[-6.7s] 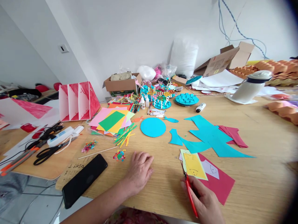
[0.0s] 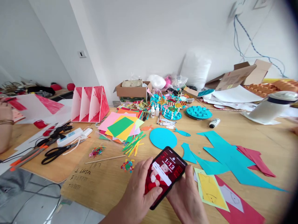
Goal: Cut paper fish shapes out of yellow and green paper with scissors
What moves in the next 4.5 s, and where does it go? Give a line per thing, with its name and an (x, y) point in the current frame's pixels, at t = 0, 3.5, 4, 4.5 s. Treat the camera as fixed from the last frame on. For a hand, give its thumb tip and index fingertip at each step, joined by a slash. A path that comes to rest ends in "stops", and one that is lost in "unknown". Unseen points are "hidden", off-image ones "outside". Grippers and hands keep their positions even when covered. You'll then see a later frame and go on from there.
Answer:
black smartphone: (162, 175) (88, 197) (89, 197) (105, 189)
red-handled scissors: (195, 191) (195, 191) (179, 193) (180, 192)
left hand: (159, 186)/(153, 159) (79, 204)/(78, 199) (87, 190)/(81, 196) (145, 184)/(147, 192)

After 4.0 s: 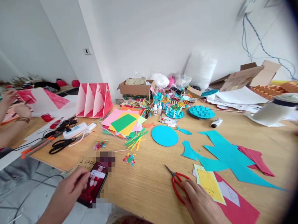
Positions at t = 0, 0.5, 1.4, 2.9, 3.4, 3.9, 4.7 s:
black smartphone: (96, 180) (107, 171) stops
red-handled scissors: (178, 184) (177, 183) (245, 203) (250, 204) (196, 202) (224, 192) (193, 153)
yellow paper with fish outline: (209, 184) (209, 184) (209, 184) (220, 180) (174, 148) (177, 151) (172, 147)
left hand: (92, 177)/(87, 182) (146, 175)/(148, 182) (199, 177)/(195, 165) (208, 175)/(207, 177) (174, 151)/(170, 151) (175, 153)/(173, 154) (177, 151)/(179, 150)
right hand: (184, 192)/(176, 186) (190, 188)/(182, 185) (226, 193)/(228, 200) (231, 195)/(230, 201) (200, 201)/(198, 205) (212, 186)/(209, 179) (182, 151)/(184, 148)

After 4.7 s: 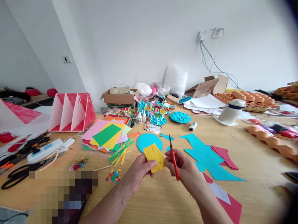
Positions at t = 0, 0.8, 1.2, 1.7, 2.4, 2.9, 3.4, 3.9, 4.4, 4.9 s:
red-handled scissors: (174, 161) (176, 162) (171, 180) (161, 188) (177, 170) (175, 161) (175, 164) (174, 166) (173, 167) (172, 171)
yellow paper with fish outline: (154, 157) (153, 158) (142, 152) (142, 153) (147, 156) (149, 159) (149, 161) (150, 161) (150, 160) (143, 156)
left hand: (158, 162)/(161, 160) (161, 164)/(163, 163) (153, 157)/(150, 163) (152, 156)/(150, 167) (158, 161)/(157, 163) (159, 166)/(163, 163) (160, 168)/(164, 168) (162, 168)/(167, 167) (159, 169)/(162, 171) (154, 164)/(153, 164)
right hand: (163, 160)/(166, 156) (163, 159)/(165, 157) (162, 170)/(162, 179) (152, 181)/(155, 197) (164, 165)/(164, 165) (162, 158)/(164, 155) (161, 160)/(164, 156) (159, 163)/(163, 160) (158, 163)/(161, 161) (161, 164)/(161, 167)

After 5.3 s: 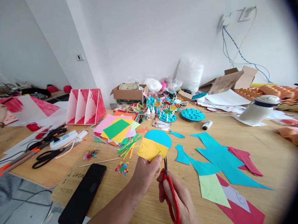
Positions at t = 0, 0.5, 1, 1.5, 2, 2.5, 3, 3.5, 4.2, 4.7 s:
yellow paper with fish outline: (153, 150) (153, 151) (154, 151) (155, 152) (155, 153) (155, 153) (156, 153) (156, 153) (157, 154) (158, 156)
left hand: (162, 155)/(158, 161) (163, 156)/(159, 165) (165, 156)/(161, 167) (166, 157)/(161, 170) (164, 158)/(161, 168) (164, 159)/(161, 165) (164, 161)/(161, 164) (164, 161)/(160, 164) (165, 161)/(161, 163) (165, 163)/(162, 164)
right hand: (162, 178)/(162, 192) (161, 178)/(157, 188) (162, 178)/(157, 187) (162, 178)/(157, 187) (163, 178)/(159, 189) (164, 179)/(164, 196) (165, 181)/(167, 199) (166, 183)/(166, 198) (165, 183)/(166, 200) (166, 183)/(167, 201)

